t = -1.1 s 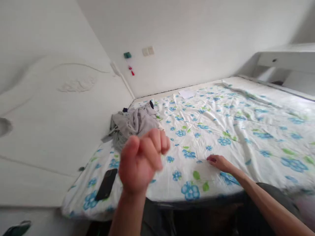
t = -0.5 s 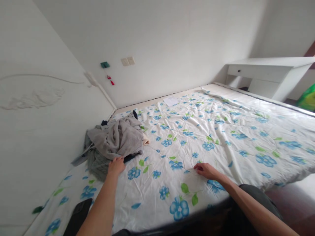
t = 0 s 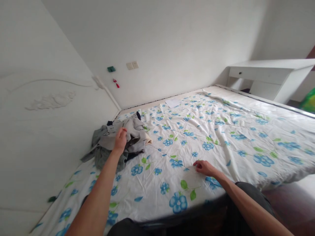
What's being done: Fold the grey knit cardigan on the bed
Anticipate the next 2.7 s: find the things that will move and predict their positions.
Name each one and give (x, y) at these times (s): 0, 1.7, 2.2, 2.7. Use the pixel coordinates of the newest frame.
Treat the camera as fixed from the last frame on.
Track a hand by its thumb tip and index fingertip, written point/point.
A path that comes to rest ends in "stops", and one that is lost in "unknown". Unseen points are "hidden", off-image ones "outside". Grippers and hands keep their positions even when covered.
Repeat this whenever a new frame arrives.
grey knit cardigan: (132, 133) (166, 167) (176, 168) (174, 165)
left hand: (123, 128)/(124, 130) (146, 182)/(148, 177) (159, 188)/(157, 183) (138, 158)/(137, 160)
right hand: (198, 170)/(193, 166) (194, 162)/(193, 163) (201, 167)/(196, 160) unknown

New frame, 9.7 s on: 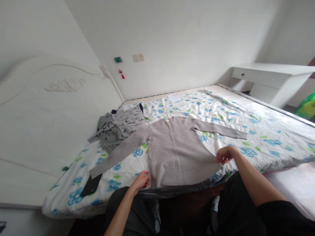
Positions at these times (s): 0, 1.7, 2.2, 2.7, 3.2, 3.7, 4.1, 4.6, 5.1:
grey knit cardigan: (175, 149) (176, 156) stops
left hand: (154, 175)/(150, 175) (150, 159)/(147, 159) (155, 159)/(154, 151) (154, 157)/(154, 151) (153, 168)/(154, 152) (155, 159)/(154, 150) (155, 162)/(155, 151) (154, 156)/(155, 151) (155, 155)/(155, 150)
right hand: (218, 166)/(218, 162) (212, 138)/(214, 139) (236, 129)/(238, 128) (218, 141)/(221, 141) (217, 159)/(216, 158) (229, 131)/(229, 132) (228, 113)/(227, 112) (179, 149)/(176, 146) (201, 151)/(205, 150)

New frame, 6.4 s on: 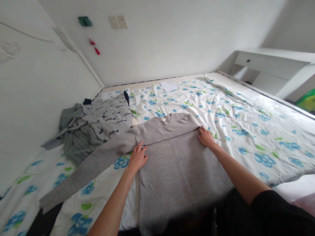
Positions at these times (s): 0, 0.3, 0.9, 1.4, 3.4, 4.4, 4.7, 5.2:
right hand: (200, 135)/(198, 129) (202, 135)/(197, 131) (206, 133)/(203, 131) (207, 133)/(202, 129) unknown

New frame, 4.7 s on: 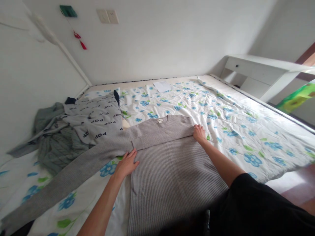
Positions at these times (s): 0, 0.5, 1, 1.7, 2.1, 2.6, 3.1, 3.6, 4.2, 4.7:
left hand: (138, 161)/(138, 152) (137, 162)/(137, 153) (139, 161)/(138, 152) (137, 162)/(137, 153) (113, 160)/(111, 155) unknown
right hand: (195, 130)/(194, 127) (181, 123)/(188, 119) (181, 124)/(187, 118) (187, 134)/(192, 128) (194, 148)/(203, 139) unknown

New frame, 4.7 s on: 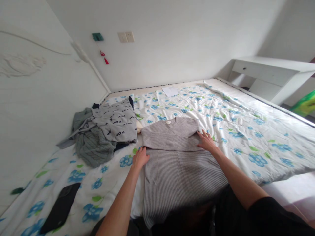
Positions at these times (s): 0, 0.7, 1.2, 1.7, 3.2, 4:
right hand: (198, 145)/(197, 133) (200, 144)/(201, 143) (200, 126)/(200, 124) unknown

